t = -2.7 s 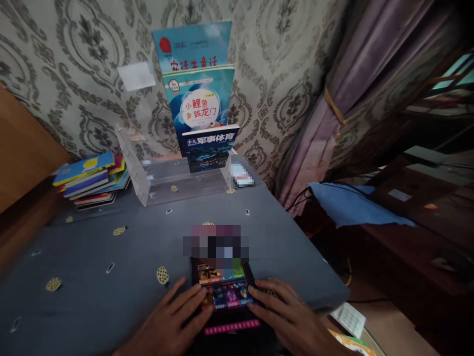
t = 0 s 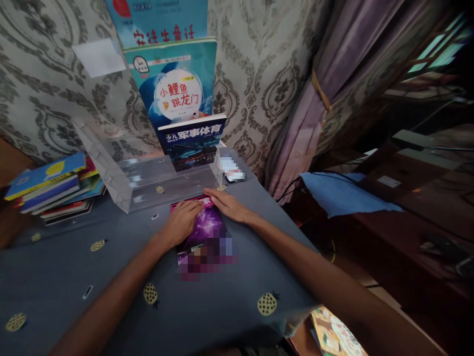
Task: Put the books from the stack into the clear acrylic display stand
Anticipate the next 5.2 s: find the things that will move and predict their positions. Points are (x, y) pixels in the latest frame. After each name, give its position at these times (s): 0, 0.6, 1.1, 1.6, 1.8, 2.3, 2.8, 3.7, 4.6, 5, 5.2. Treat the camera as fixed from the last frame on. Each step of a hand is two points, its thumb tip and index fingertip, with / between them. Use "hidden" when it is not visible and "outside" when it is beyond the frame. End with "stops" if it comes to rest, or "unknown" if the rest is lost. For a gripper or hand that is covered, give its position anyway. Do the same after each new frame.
left hand: (194, 214)/(207, 208) (188, 221)/(202, 215) (178, 224)/(185, 217) (178, 224)/(186, 217) (178, 228)/(185, 222) (176, 261)/(188, 257) (213, 252)/(221, 247) (212, 217)/(218, 209) (215, 274)/(228, 263) (179, 288)/(198, 276) (179, 289)/(197, 279)
right hand: (210, 198)/(201, 190) (208, 205)/(200, 194) (204, 215)/(195, 207) (221, 222)/(209, 215) (221, 221)/(210, 215) (221, 221)/(210, 215) (221, 220)/(210, 215) (223, 225)/(213, 219) (247, 274)/(229, 260) (246, 275)/(228, 261) (246, 278)/(228, 263)

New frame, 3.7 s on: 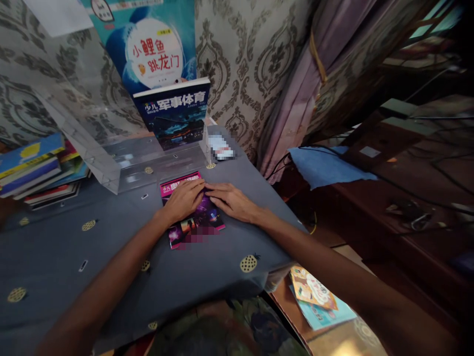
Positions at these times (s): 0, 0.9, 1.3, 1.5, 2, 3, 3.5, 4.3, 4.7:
left hand: (201, 193)/(207, 186) (203, 242)/(216, 232) (170, 256)/(187, 244) (170, 256)/(186, 247) (164, 192)/(170, 186) (165, 190)/(170, 185) (167, 191)/(178, 186) (183, 185)/(190, 181) (183, 186)/(190, 181)
right hand: (211, 199)/(202, 195) (232, 240)/(216, 230) (232, 241)/(216, 231) (231, 243)/(215, 232) (186, 205)/(176, 199) (185, 192)/(184, 180) (188, 190)/(185, 179) (198, 198)/(191, 185) (202, 207)/(193, 193)

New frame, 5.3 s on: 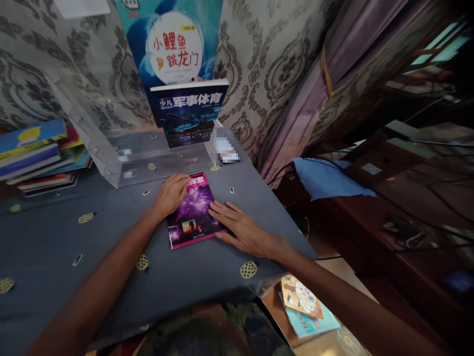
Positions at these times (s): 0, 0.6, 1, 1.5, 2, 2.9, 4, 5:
left hand: (187, 185)/(193, 181) (185, 185)/(193, 181) (164, 194)/(172, 188) (156, 233)/(175, 225) (163, 257)/(186, 247) (193, 243)/(216, 236) (171, 199)/(180, 190) (169, 196)/(169, 185)
right hand: (214, 236)/(205, 212) (226, 271)/(213, 236) (226, 257)/(212, 235) (226, 257)/(212, 235) (226, 257)/(212, 236) (227, 250)/(213, 235) (194, 179)/(192, 173) (199, 196)/(199, 182)

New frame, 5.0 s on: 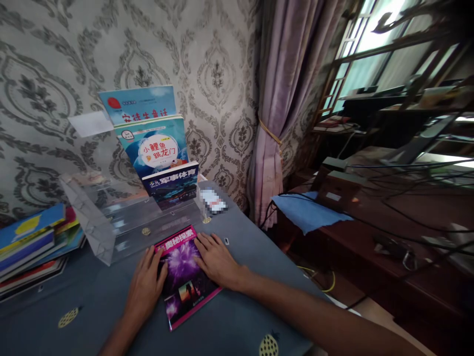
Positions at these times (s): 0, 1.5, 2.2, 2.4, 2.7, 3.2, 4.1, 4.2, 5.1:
purple and pink book with a black back cover: (187, 271) (173, 251) (197, 282) (197, 283) (199, 281) (198, 285) (196, 284) (197, 283) (195, 279)
left hand: (163, 264)/(163, 249) (143, 252)/(147, 235) (161, 318)/(190, 300) (156, 285)/(173, 270) (165, 269)/(171, 258) (166, 269)/(170, 258) (197, 259)/(200, 244) (205, 264)/(209, 248) (193, 319)/(208, 294)
right hand: (193, 257)/(192, 240) (196, 237)/(194, 241) (219, 269)/(205, 277) (199, 270)/(189, 272) (169, 271)/(158, 256) (184, 269)/(177, 251) (206, 237)/(196, 233) (205, 238)/(196, 234) (205, 253)/(195, 241)

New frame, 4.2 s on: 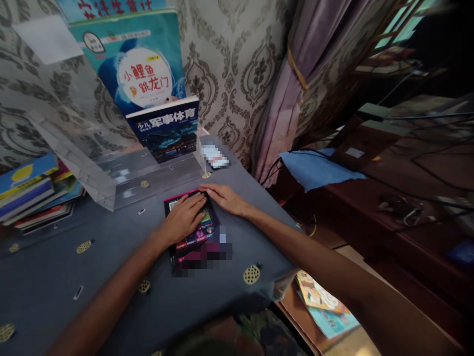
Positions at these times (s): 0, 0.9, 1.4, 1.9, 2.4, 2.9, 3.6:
purple and pink book with a black back cover: (195, 227) (193, 224) (191, 226) (192, 230) (193, 226) (195, 227) (203, 211)
left hand: (203, 213)/(208, 199) (190, 253)/(204, 235) (167, 253)/(177, 230) (160, 253)/(180, 232) (175, 238)/(191, 231) (181, 241)/(200, 242) (167, 216)/(182, 212)
right hand: (205, 190)/(195, 187) (204, 204)/(195, 194) (160, 320)/(161, 261) (228, 266)/(212, 243) (230, 261)/(213, 237) (230, 263)/(214, 237) (222, 218)/(212, 206)

